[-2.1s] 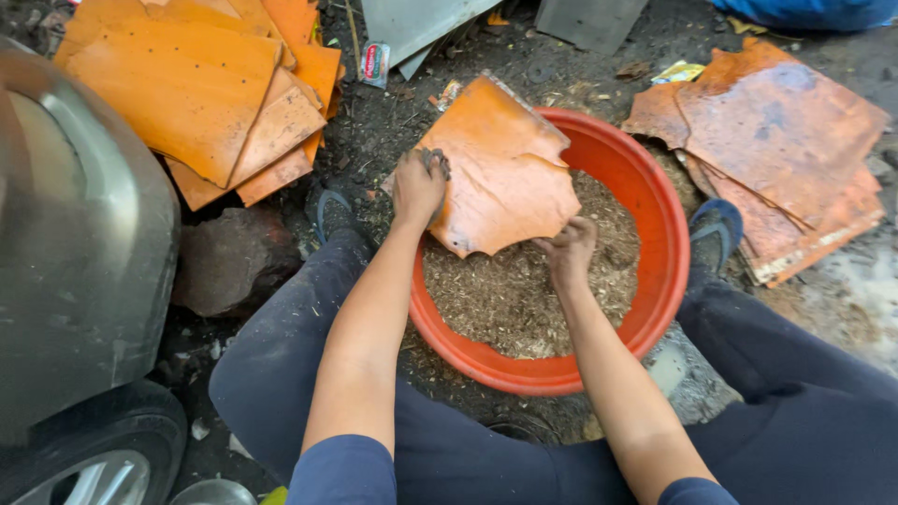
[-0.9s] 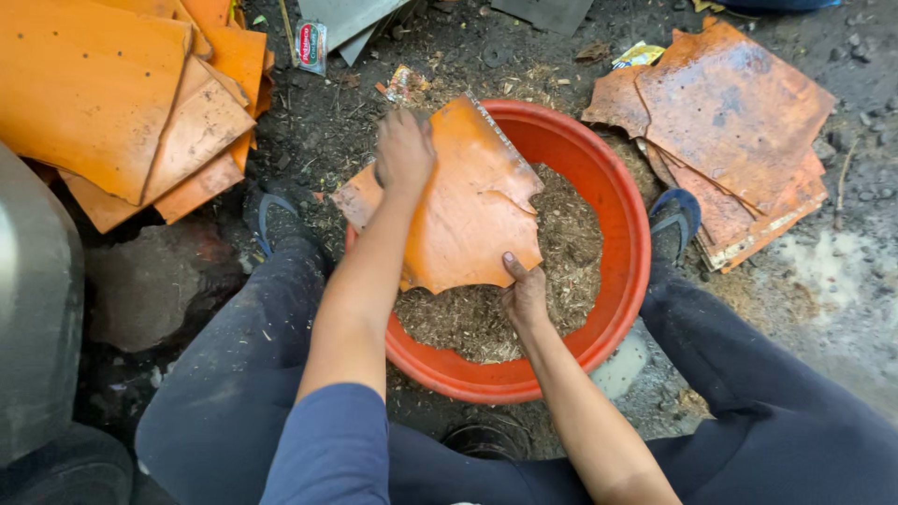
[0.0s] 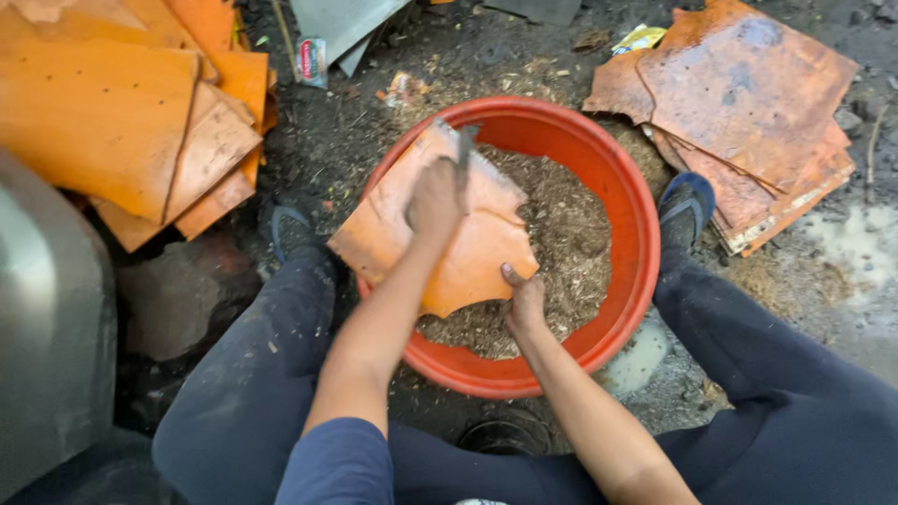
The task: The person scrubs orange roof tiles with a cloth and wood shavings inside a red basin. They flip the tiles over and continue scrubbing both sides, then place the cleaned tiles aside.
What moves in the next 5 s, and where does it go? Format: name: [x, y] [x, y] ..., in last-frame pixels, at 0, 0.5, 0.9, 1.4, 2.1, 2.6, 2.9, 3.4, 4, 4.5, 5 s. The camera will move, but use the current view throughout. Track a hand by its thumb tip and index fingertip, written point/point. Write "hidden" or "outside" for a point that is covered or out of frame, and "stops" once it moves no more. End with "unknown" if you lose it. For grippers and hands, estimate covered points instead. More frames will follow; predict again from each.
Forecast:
orange tile with jagged edge: [438, 231] [446, 223] [458, 211] [433, 214] [437, 202] [403, 200] [412, 188] [356, 144] [142, 107] stops
gray scrubbing cloth: [463, 147] [433, 178] [431, 221] [454, 182] [511, 253] [486, 165] [525, 265] [244, 271] [140, 287] [164, 257] [178, 281]
left hand: [461, 174]/[451, 175] [423, 184]/[406, 179] [456, 242]/[443, 234] [458, 197]/[445, 192] [523, 273]/[513, 263] [490, 181]/[478, 170] [513, 244]/[500, 238] [293, 234]/[299, 214] [229, 258]/[230, 245] [189, 255]/[211, 243] [210, 295]/[172, 287]
right hand: [504, 267]/[510, 251] [512, 267]/[511, 255] [536, 240]/[528, 232] [529, 251]/[518, 243] [539, 241]/[524, 246] [492, 259]/[486, 247] [493, 259]/[485, 248] [409, 239]/[401, 216] [248, 261]/[246, 252] [561, 248]/[552, 238] [619, 244]/[608, 236]

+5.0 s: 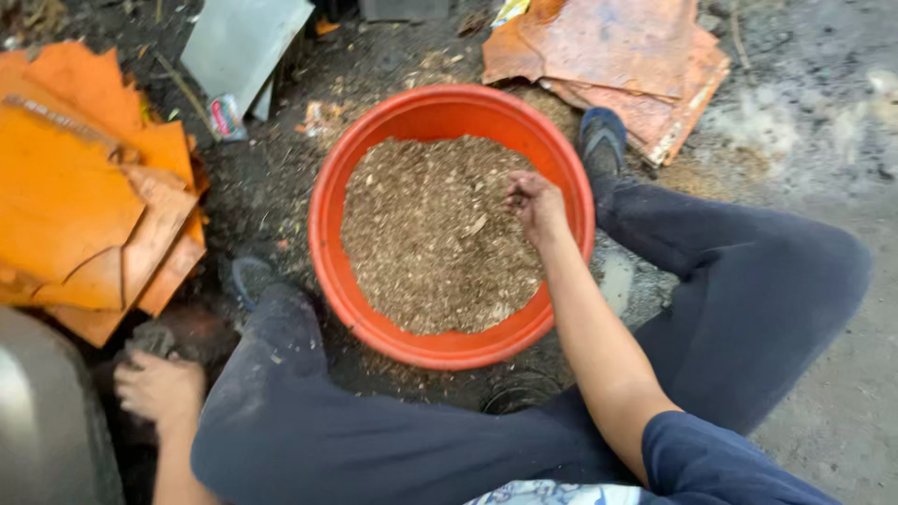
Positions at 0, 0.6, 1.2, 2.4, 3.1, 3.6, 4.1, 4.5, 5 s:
gray scrubbing cloth: [149, 345] [152, 372] stops
stained orange tile: [617, 39] [617, 39] [596, 81] [673, 14] [469, 95] [380, 184] [388, 214] [386, 227] [380, 212]
wood shavings: [442, 234] [442, 234] [442, 234] [442, 234] [442, 234] [442, 234] [442, 234] [459, 237] [472, 217]
left hand: [184, 352]/[146, 356] [456, 265]/[457, 218] [403, 278]/[403, 250] [424, 239]/[421, 212] [332, 189]/[343, 202] [309, 195]/[302, 199] [366, 235]/[357, 228] [350, 216]/[339, 205] [347, 212]/[336, 198]
right hand: [528, 182]/[517, 178] [628, 85]/[631, 81] [655, 105]/[657, 106] outside [623, 92]/[625, 87] [465, 257]/[460, 256] [465, 245]/[461, 240] [441, 182]/[434, 160] [429, 254]/[428, 223]

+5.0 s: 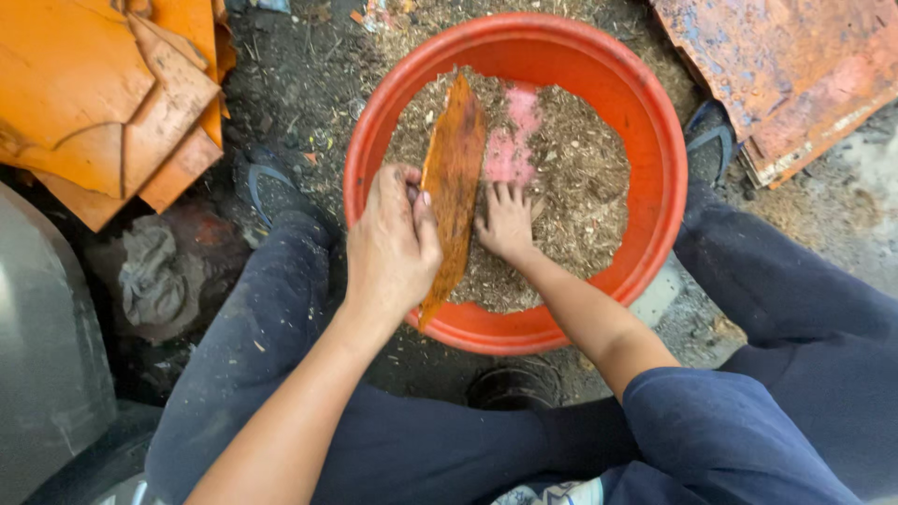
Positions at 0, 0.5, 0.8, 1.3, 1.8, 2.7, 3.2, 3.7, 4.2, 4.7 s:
stained orange tile: [453, 189] [457, 237] [456, 223] [456, 223] [458, 227] [455, 224] [461, 223] stops
wood shavings: [547, 196] [568, 217] [570, 214] [568, 218] [565, 230] [575, 209] [580, 223] [586, 208] [582, 217] [590, 209]
left hand: [420, 201]/[411, 178] [424, 209]/[412, 192] [428, 203]/[414, 187] [430, 204]/[417, 188] [433, 204]/[418, 188] [436, 201]/[419, 183] [443, 199]/[427, 182] stops
right hand: [480, 219]/[490, 182] [469, 308]/[479, 273] [480, 310]/[482, 284] [539, 246]/[526, 247] [603, 202]/[588, 184] [516, 312]/[515, 308] [565, 241]/[548, 236] [530, 309]/[517, 302] [583, 254]/[569, 255] [523, 292]/[516, 267]

